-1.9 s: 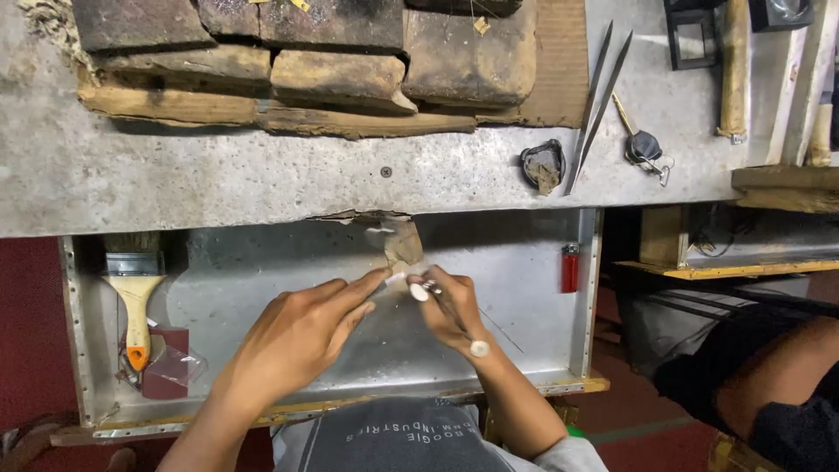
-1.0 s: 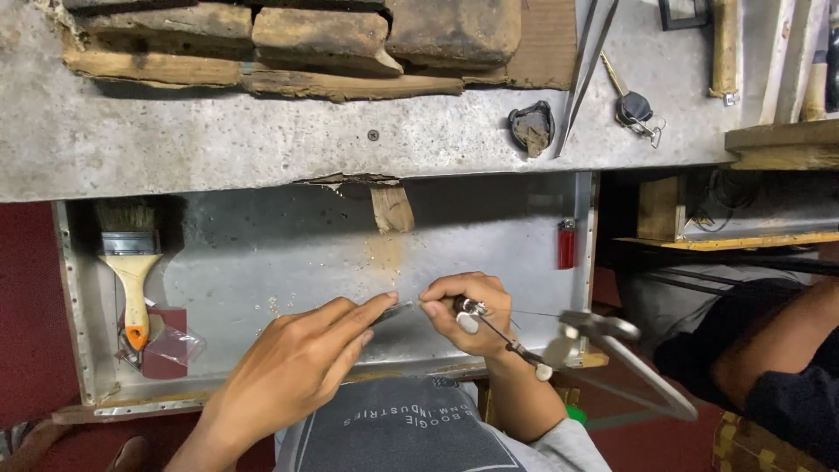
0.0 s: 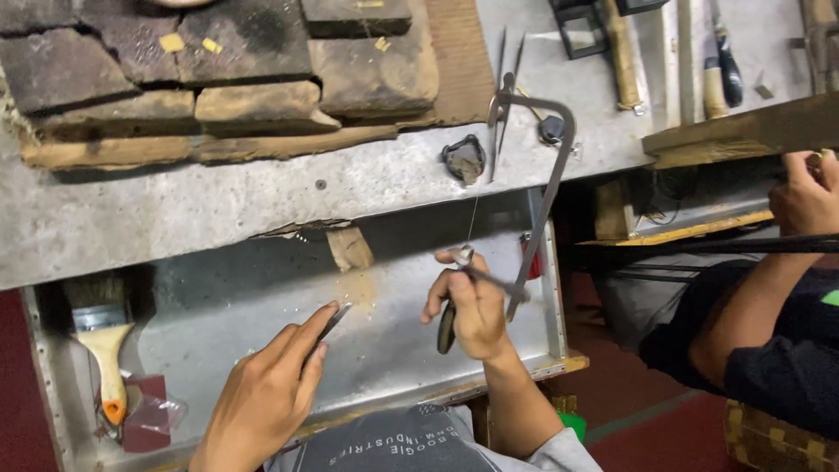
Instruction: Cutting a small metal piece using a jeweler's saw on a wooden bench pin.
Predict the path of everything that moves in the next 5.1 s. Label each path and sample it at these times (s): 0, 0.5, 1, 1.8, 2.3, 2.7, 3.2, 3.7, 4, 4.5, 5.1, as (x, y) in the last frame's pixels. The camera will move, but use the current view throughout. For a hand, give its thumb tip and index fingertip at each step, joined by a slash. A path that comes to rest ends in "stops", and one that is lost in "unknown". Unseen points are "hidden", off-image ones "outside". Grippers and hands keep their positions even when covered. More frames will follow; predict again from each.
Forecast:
jeweler's saw: (518, 229) (510, 212) (507, 212) (514, 226) (464, 300) (478, 307) (421, 273) (369, 296) (368, 296) (369, 294) (363, 288)
metal tweezers with small metal piece: (332, 324) (328, 323) (325, 323) (318, 319) (342, 330) (345, 325) (330, 280) hidden hidden hidden hidden
left hand: (320, 354)/(333, 304) (316, 354)/(326, 305) (317, 354)/(325, 305) (307, 346)/(318, 307) (337, 354)/(349, 312) (332, 353)/(350, 306) (316, 318)/(325, 263) (322, 323)/(335, 266) stops
right hand: (457, 275)/(439, 261) (470, 257)/(443, 251) (466, 260)/(441, 255) (448, 274)/(436, 262) (377, 310)/(377, 294) (375, 307)/(376, 297) (386, 296)/(378, 288) (379, 305)/(373, 303) (380, 303)/(375, 301) (375, 303)/(373, 301) (370, 294)/(366, 292)

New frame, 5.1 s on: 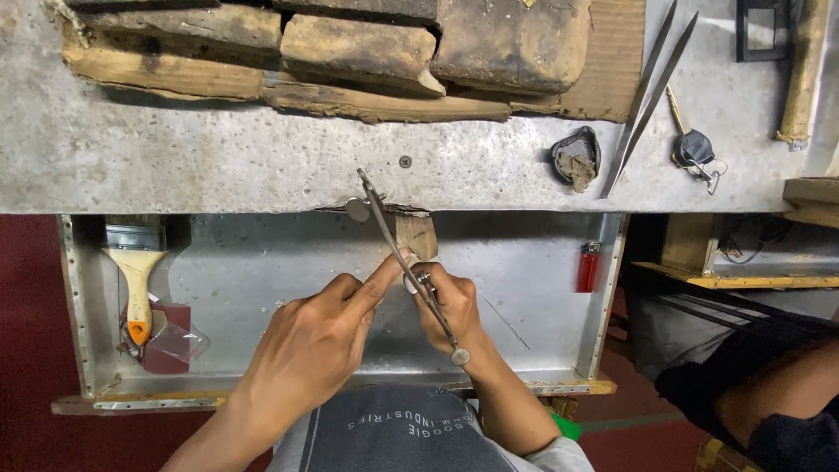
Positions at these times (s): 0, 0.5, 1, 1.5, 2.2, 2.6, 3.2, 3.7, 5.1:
jeweler's saw: (412, 273) (410, 270) (409, 269) (406, 268) (422, 291) (420, 283) (419, 288) (411, 284) (413, 277)
right hand: (418, 281)/(414, 278) (418, 278)/(418, 283) (418, 276)/(426, 288) (412, 274)/(423, 285) (420, 290)/(426, 301) (412, 277)/(422, 284) (415, 282)/(418, 300) (410, 270)/(421, 287) (418, 266)/(436, 284)

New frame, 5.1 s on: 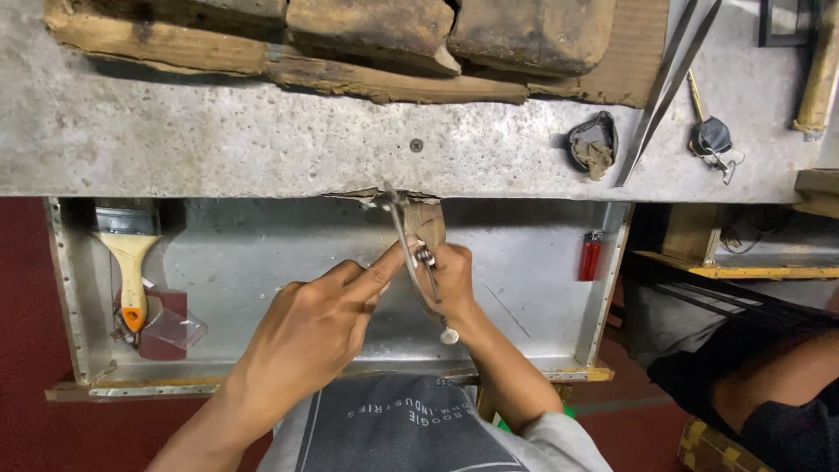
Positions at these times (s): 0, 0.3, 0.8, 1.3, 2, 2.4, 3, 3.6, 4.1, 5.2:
jeweler's saw: (417, 266) (431, 281) (425, 268) (417, 262) (426, 263) (429, 261) (438, 265) (439, 265) (440, 266) (443, 274)
metal tweezers with small metal piece: hidden hidden hidden hidden (397, 280) (393, 279) (389, 275) (387, 277) (388, 277) (400, 263)
left hand: (359, 299)/(405, 244) (360, 297)/(405, 245) (365, 298)/(405, 243) (360, 301)/(404, 245) (367, 312)/(398, 269) (370, 313)/(395, 265) (371, 313)/(388, 260) (365, 315)/(386, 262) (368, 313)/(387, 262) (370, 298)/(400, 243)
right hand: (422, 254)/(441, 273) (431, 274)/(436, 292) (423, 262)/(427, 281) (415, 257)/(431, 275) (428, 265)/(430, 281) (416, 264)/(429, 288) (416, 267)/(429, 289) (413, 271)/(432, 293) (412, 273)/(431, 294) (421, 266)/(431, 291)

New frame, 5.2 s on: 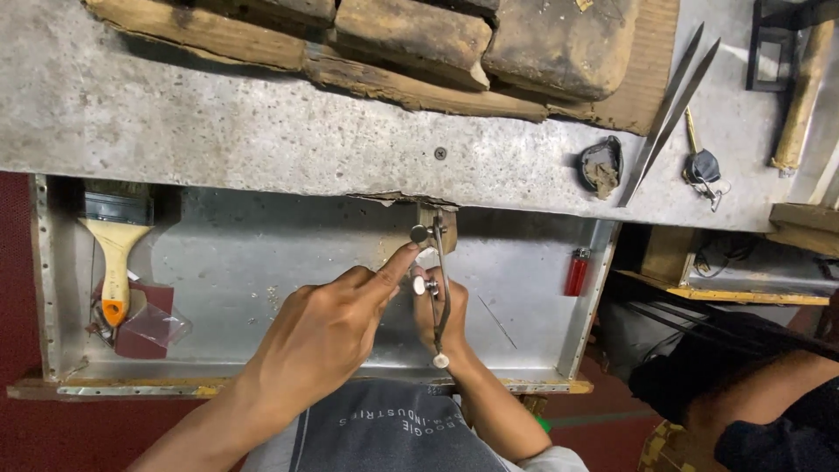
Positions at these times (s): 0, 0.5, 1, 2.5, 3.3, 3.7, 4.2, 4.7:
jeweler's saw: (440, 282) (437, 274) (435, 263) (448, 271) (430, 279) (429, 278) (434, 279) (454, 276)
right hand: (419, 273)/(427, 299) (420, 265)/(422, 285) (423, 256)/(432, 279) (420, 268)/(433, 290) (416, 271)/(423, 295) (415, 272)/(427, 297) (418, 276)/(421, 293) (422, 274)/(428, 294)

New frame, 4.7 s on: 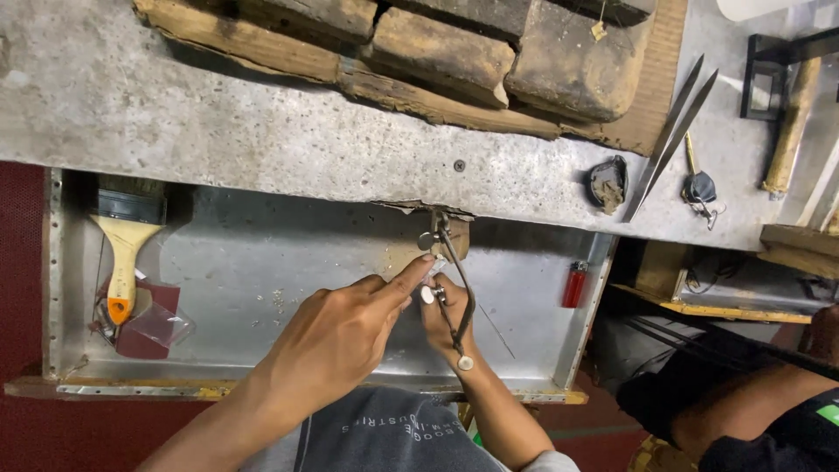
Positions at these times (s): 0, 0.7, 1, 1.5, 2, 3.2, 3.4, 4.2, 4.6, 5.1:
jeweler's saw: (459, 285) (462, 270) (469, 262) (468, 260) (457, 281) (449, 268) (460, 286) (467, 286) (456, 291) (441, 288)
right hand: (427, 282)/(432, 302) (419, 275)/(440, 295) (417, 274)/(440, 297) (416, 263)/(403, 240) (424, 277)/(436, 303) (420, 269)/(416, 267) (432, 278)/(438, 296) (430, 282)/(439, 302) (432, 281)/(433, 299) (434, 283)/(444, 301)

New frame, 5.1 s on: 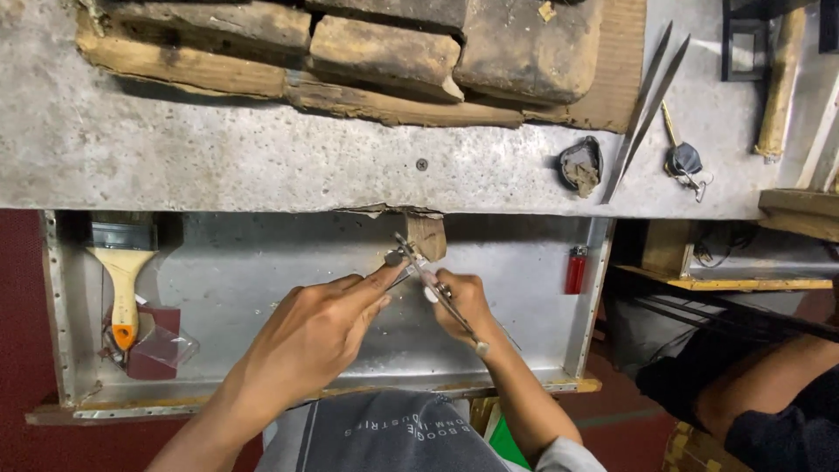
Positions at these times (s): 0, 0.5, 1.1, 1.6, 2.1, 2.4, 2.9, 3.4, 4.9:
jeweler's saw: (435, 288) (423, 279) (413, 274) (426, 292) (446, 278) (458, 269) (458, 272) (478, 282) (472, 270)
metal tweezers with small metal piece: (402, 277) (403, 279) (407, 275) (404, 282) (405, 284) (400, 285) (400, 287) (400, 318) (375, 327)
left hand: (375, 313)/(404, 260) (374, 314)/(402, 262) (370, 316)/(406, 263) (384, 316)/(403, 262) (379, 316)/(407, 263) (377, 319)/(404, 267) (379, 317)/(403, 265) (395, 357)/(415, 296) (360, 359)/(388, 298)
right hand: (428, 284)/(439, 301) (421, 274)/(432, 291) (424, 274)/(425, 285) (421, 283)/(424, 294) (418, 281)/(421, 294) (413, 281)/(449, 294) (417, 279)/(454, 290) (428, 290)/(458, 306) (405, 292)/(434, 309)

